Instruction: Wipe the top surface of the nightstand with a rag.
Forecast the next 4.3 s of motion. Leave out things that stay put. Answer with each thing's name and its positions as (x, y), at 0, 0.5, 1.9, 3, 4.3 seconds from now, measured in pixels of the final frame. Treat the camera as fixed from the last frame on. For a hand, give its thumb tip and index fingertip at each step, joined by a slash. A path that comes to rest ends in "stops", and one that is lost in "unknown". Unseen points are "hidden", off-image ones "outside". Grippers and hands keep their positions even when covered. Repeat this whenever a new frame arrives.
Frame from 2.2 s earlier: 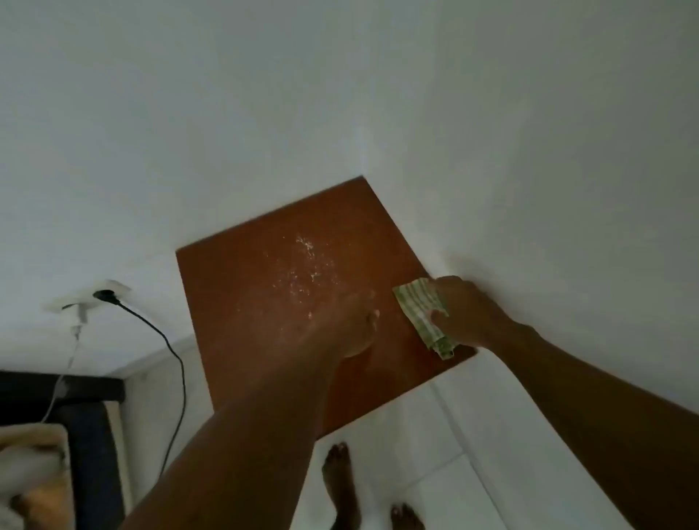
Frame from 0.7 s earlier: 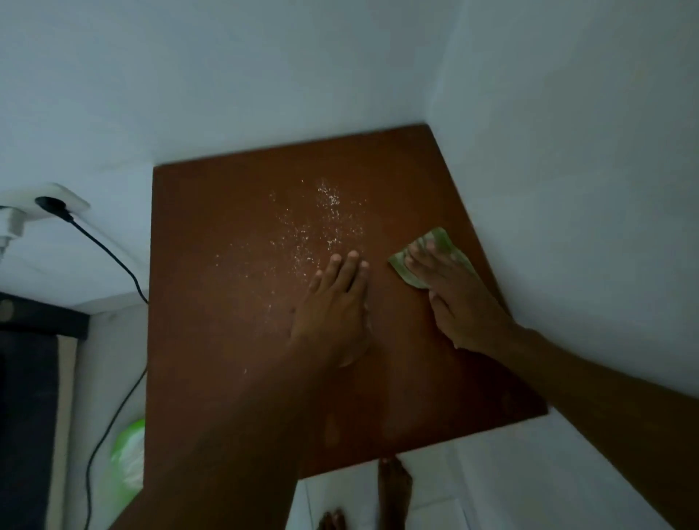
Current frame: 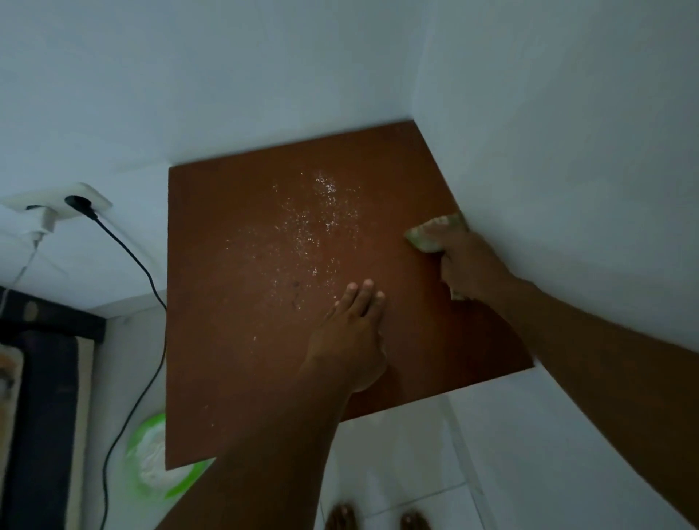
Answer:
green striped rag: (435, 235) (395, 238) (378, 361) (333, 155) (315, 302)
left hand: (380, 327)/(380, 285) (331, 291)/(327, 252) (309, 266)/(302, 238) (267, 283)/(256, 251) (241, 381)/(248, 347)
right hand: (452, 255)/(425, 227) (419, 261)/(395, 226) (385, 394)/(345, 371) (346, 174)/(329, 156) (342, 320)/(305, 306)

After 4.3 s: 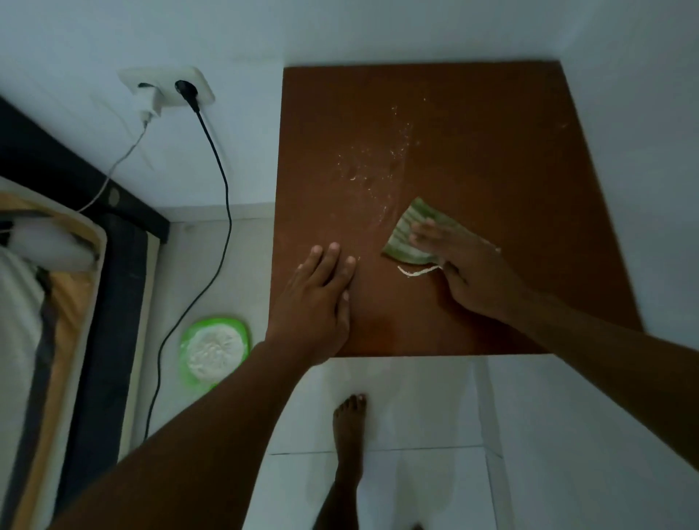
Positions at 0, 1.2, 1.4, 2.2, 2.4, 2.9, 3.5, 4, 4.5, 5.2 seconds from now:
green striped rag: (426, 235) (404, 172) (449, 64) (377, 174) (402, 94) (350, 234) (383, 182) (350, 373) (403, 91) (329, 197)
left hand: (348, 292)/(350, 264) (327, 206)/(332, 179) (329, 200)/(334, 176) (323, 207)/(333, 178) (322, 209)/(332, 179) (317, 207)/(332, 177) (297, 313)/(302, 272) (297, 310)/(309, 270) (297, 237)/(307, 202) (284, 236)/(307, 210)
right hand: (450, 258)/(414, 236) (434, 193)/(412, 163) (463, 88)/(458, 67) (404, 189)/(381, 160) (420, 111)/(405, 90) (378, 251)/(349, 240) (407, 210)/(387, 184) (400, 392)/(353, 376) (427, 109)/(416, 78) (358, 213)/(328, 199)

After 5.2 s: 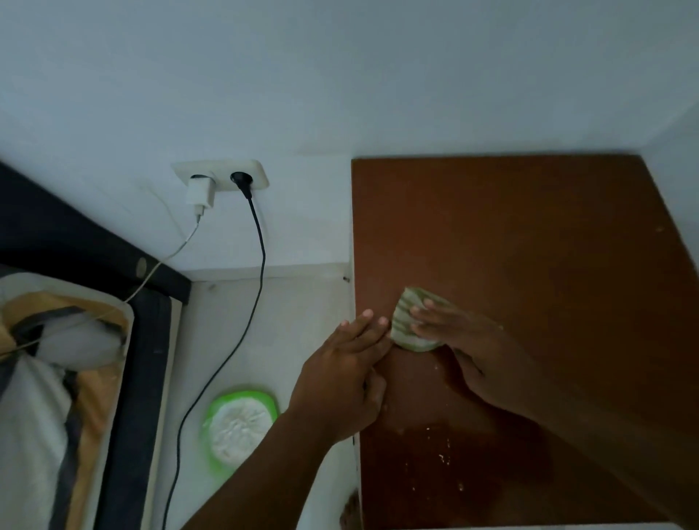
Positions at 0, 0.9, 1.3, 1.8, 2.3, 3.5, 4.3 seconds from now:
green striped rag: (418, 319) (427, 373) (399, 175) (400, 359) (366, 195) (431, 389) (366, 305)
left hand: (375, 373)/(393, 333) (368, 390)/(382, 339) (367, 397)/(373, 346) (365, 390)/(374, 346) (359, 387)/(372, 347) (375, 526)/(367, 447) outside/(372, 457)
right hand: (454, 339)/(418, 323) (457, 393)/(423, 375) (426, 192)/(408, 167) (433, 386)/(397, 366) (395, 217)/(373, 201) (485, 408)/(440, 383) (398, 345)/(378, 308)

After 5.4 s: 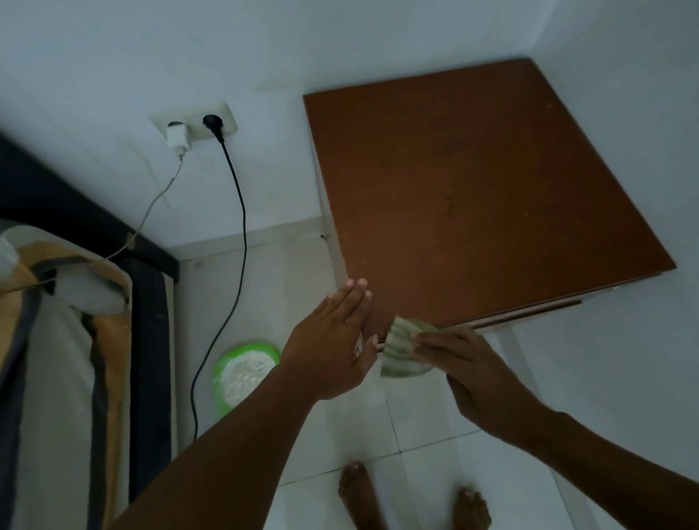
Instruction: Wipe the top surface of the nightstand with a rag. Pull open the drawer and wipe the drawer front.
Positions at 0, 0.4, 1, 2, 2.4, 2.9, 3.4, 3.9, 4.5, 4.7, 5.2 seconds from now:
green striped rag: (406, 348) (391, 293) (380, 185) (413, 324) (435, 247) (401, 191) (374, 277) (372, 274) (458, 304) (497, 307) (508, 301)
left hand: (375, 335)/(367, 290) (362, 320)/(354, 281) (347, 308)/(355, 270) (364, 301)/(354, 272) (368, 302)/(354, 271) (358, 323)/(353, 288) (349, 333)/(351, 295) (349, 333)/(354, 292) (367, 336)/(350, 298) (402, 364)/(400, 311) (410, 402)/(410, 349)
right hand: (455, 362)/(415, 342) (427, 313)/(396, 305) (402, 214)/(378, 194) (462, 357)/(418, 334) (464, 281)/(438, 265) (438, 216)/(411, 188) (398, 299)/(369, 294) (393, 305)/(364, 292) (478, 338)/(449, 311) (521, 338)/(497, 311) (508, 336)/(496, 301)

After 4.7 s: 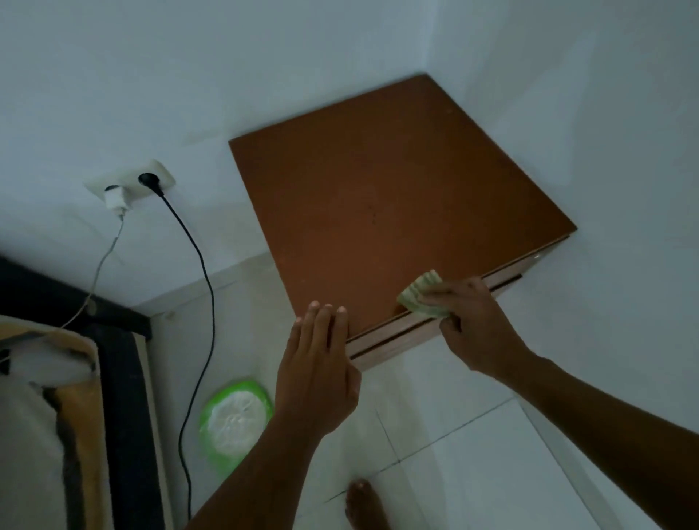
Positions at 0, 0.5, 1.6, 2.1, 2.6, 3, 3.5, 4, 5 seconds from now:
green striped rag: (424, 295) (437, 288) (424, 293) (418, 311) (403, 323) (402, 320) (402, 318) (408, 328) (422, 358)
wooden drawer with round lock: (481, 288) (481, 288) (481, 288) (481, 288) (481, 288) (418, 301) (417, 312) (428, 332) (434, 355)
left hand: (344, 366)/(337, 316) (361, 400)/(355, 351) (351, 368)/(341, 341) (350, 374)/(325, 355) (336, 350)/(311, 346) (332, 347)/(314, 352) (334, 348)/(316, 354) (331, 348)/(328, 357) (378, 381)/(385, 369)
right hand: (450, 319)/(424, 298) (443, 320)/(426, 290) (427, 309)/(422, 283) (421, 328)/(417, 301) (410, 336)/(401, 310) (407, 334)/(400, 308) (407, 329)/(401, 304) (415, 339)/(408, 316) (430, 380)/(422, 344)

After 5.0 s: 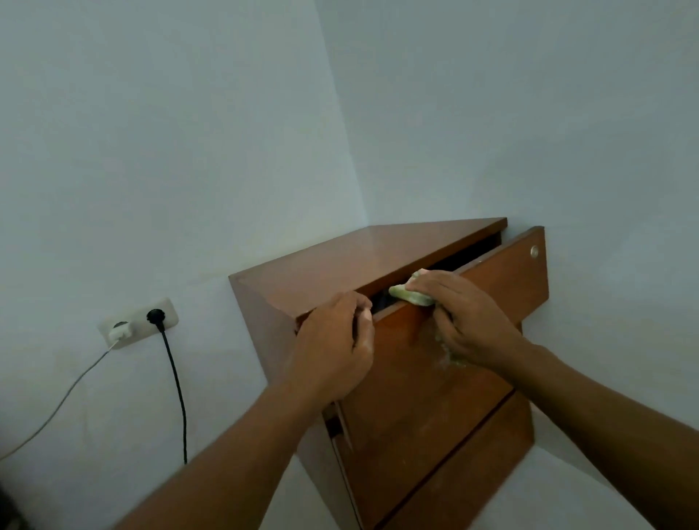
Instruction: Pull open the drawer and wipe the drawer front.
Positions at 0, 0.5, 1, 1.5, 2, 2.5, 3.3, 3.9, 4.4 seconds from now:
green striped rag: (413, 291) (422, 281) (403, 279) (438, 273) (544, 259) (461, 321) (374, 343) (483, 300) (429, 298)
wooden drawer with round lock: (442, 328) (441, 328) (441, 328) (441, 328) (441, 328) (438, 325) (414, 320) (403, 316) (403, 316)
left hand: (369, 308)/(375, 302) (406, 327)/(400, 270) (402, 305)/(361, 257) (425, 339)/(396, 259) (460, 320)/(437, 247) (429, 275)/(429, 247) (418, 283)/(427, 265) (395, 285)/(413, 250) (393, 284)/(411, 252)
right hand: (432, 305)/(410, 286) (433, 307)/(415, 283) (415, 292)/(393, 278) (450, 289)/(431, 268) (550, 264)/(536, 246) (467, 329)/(474, 288) (371, 367)/(372, 334) (484, 308)/(499, 288) (429, 300)/(447, 273)

